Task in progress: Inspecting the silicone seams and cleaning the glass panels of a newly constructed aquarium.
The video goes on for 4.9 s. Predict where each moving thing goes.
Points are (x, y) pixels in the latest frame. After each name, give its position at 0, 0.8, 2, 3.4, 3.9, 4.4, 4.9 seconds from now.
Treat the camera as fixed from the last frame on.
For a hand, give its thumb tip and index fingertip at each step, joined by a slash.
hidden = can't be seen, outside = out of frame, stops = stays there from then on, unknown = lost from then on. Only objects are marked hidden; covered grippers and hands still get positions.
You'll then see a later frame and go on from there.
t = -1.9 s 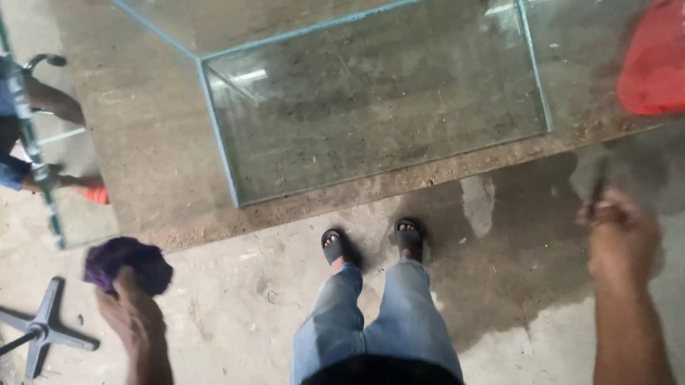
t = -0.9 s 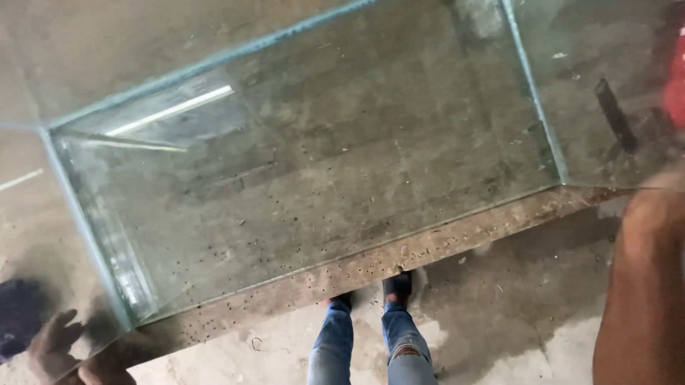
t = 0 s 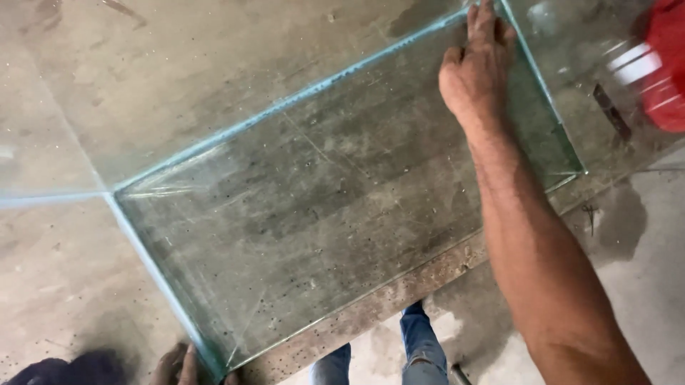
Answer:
left hand: (219, 353)/(186, 336) (233, 368)/(188, 344) (230, 371)/(194, 345) stops
right hand: (459, 51)/outside (367, 98)/(393, 46) (266, 156)/(275, 105) (184, 220)/(127, 190) (310, 137)/(318, 84) (246, 178)/(226, 126) (298, 134)/(317, 81)

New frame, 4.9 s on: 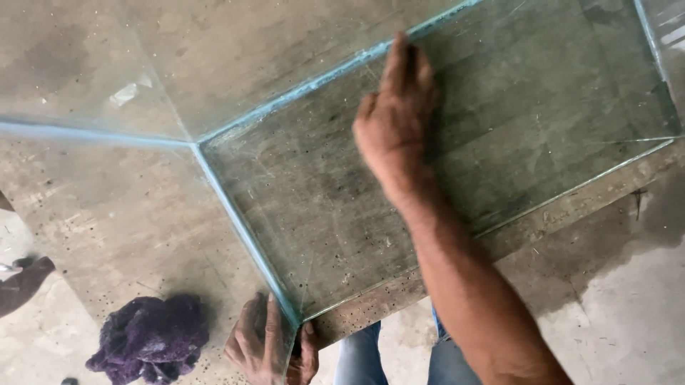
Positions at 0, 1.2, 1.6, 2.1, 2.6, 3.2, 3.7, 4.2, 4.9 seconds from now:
left hand: (309, 325)/(272, 298) (323, 376)/(290, 368) (474, 375)/(440, 356) (535, 320)/(510, 297) (533, 297)/(505, 273) (663, 269)/(628, 238) outside outside outside
right hand: (373, 92)/(404, 30) (472, 320)/(481, 304) (607, 326)/(599, 320) (632, 286)/(631, 306) (673, 239)/(668, 238) outside outside outside outside

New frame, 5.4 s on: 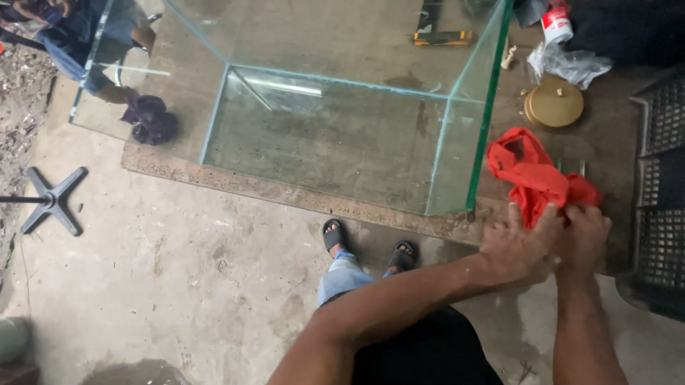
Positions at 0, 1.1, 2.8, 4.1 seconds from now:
left hand: (547, 245)/(549, 204) (359, 219)/(363, 219) (480, 318)/(460, 297) (251, 172)/(236, 157)
right hand: (560, 214)/(562, 210) (529, 287)/(534, 279) (553, 336)/(551, 342) (304, 188)/(305, 179)

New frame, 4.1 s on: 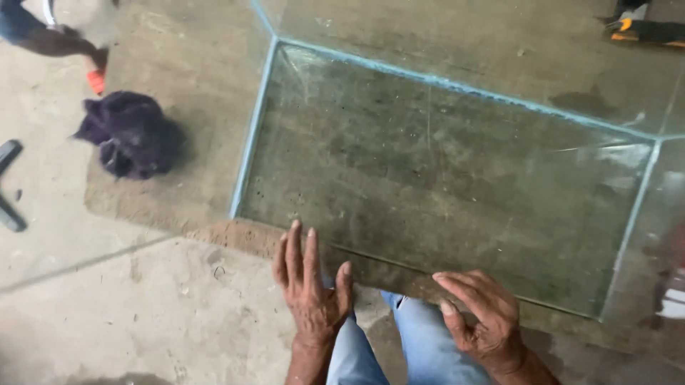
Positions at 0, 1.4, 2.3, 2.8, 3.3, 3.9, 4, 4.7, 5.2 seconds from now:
left hand: (346, 265)/(314, 232) (330, 235)/(318, 211) (328, 237)/(315, 215) (328, 238)/(314, 216) (330, 238)/(315, 215) stops
right hand: (446, 304)/(438, 278) (298, 115)/(303, 61) (415, 134)/(417, 91) (446, 143)/(449, 101) (483, 151)/(484, 109) (522, 152)/(519, 115) (527, 153)/(526, 118) (569, 163)/(568, 128) (589, 169)/(594, 133)

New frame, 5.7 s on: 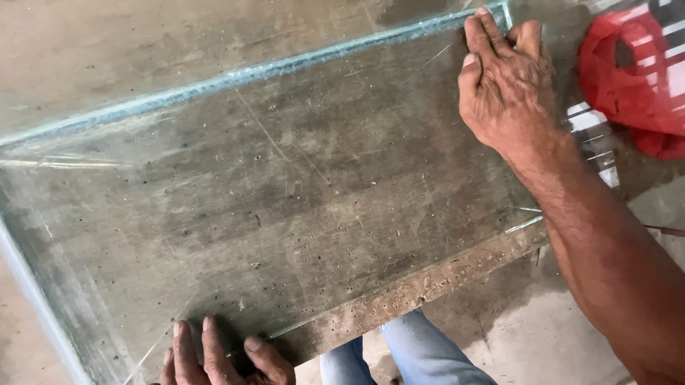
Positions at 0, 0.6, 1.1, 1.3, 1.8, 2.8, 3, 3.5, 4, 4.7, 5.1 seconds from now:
red cloth: (636, 79) (636, 79) (636, 79) (636, 79) (636, 79) (483, 354) outside outside outside outside (308, 377)
left hand: (248, 338)/(208, 321) (247, 336)/(210, 321) (273, 360)/(228, 329) (315, 383)/(269, 348) outside/(682, 158) outside outside outside outside outside outside/(226, 379)
right hand: (472, 57)/(472, 16) (593, 60)/(534, 41) outside/(619, 268) outside outside (657, 363)/(615, 308) (529, 141)/(506, 103) (461, 22)/(464, 11) (333, 78)/(381, 40) (162, 165)/(181, 102) (88, 196)/(93, 126)

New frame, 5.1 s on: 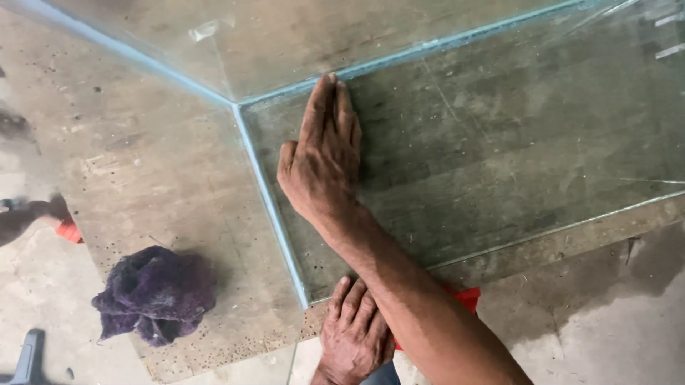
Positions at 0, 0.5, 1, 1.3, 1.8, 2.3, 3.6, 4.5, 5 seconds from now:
red cloth: (464, 301) (459, 300) (422, 335) (496, 326) (424, 311) (411, 306) (413, 306) (401, 311) (395, 328)
left hand: (390, 323)/(390, 296) (391, 324)/(392, 296) (364, 315)/(366, 285) (462, 273)/(467, 292) (393, 288)/(385, 282) (383, 281)/(373, 278) (383, 293)/(374, 277) (393, 297)/(383, 279) (378, 297)/(379, 299)
right hand: (299, 140)/(326, 81) (279, 151)/(273, 98) (476, 281)/(447, 227) (522, 345)/(478, 264) (511, 91)/(540, 37) (601, 14)/outside (396, 91)/(452, 39) (331, 126)/(340, 74) (288, 154)/(273, 96)

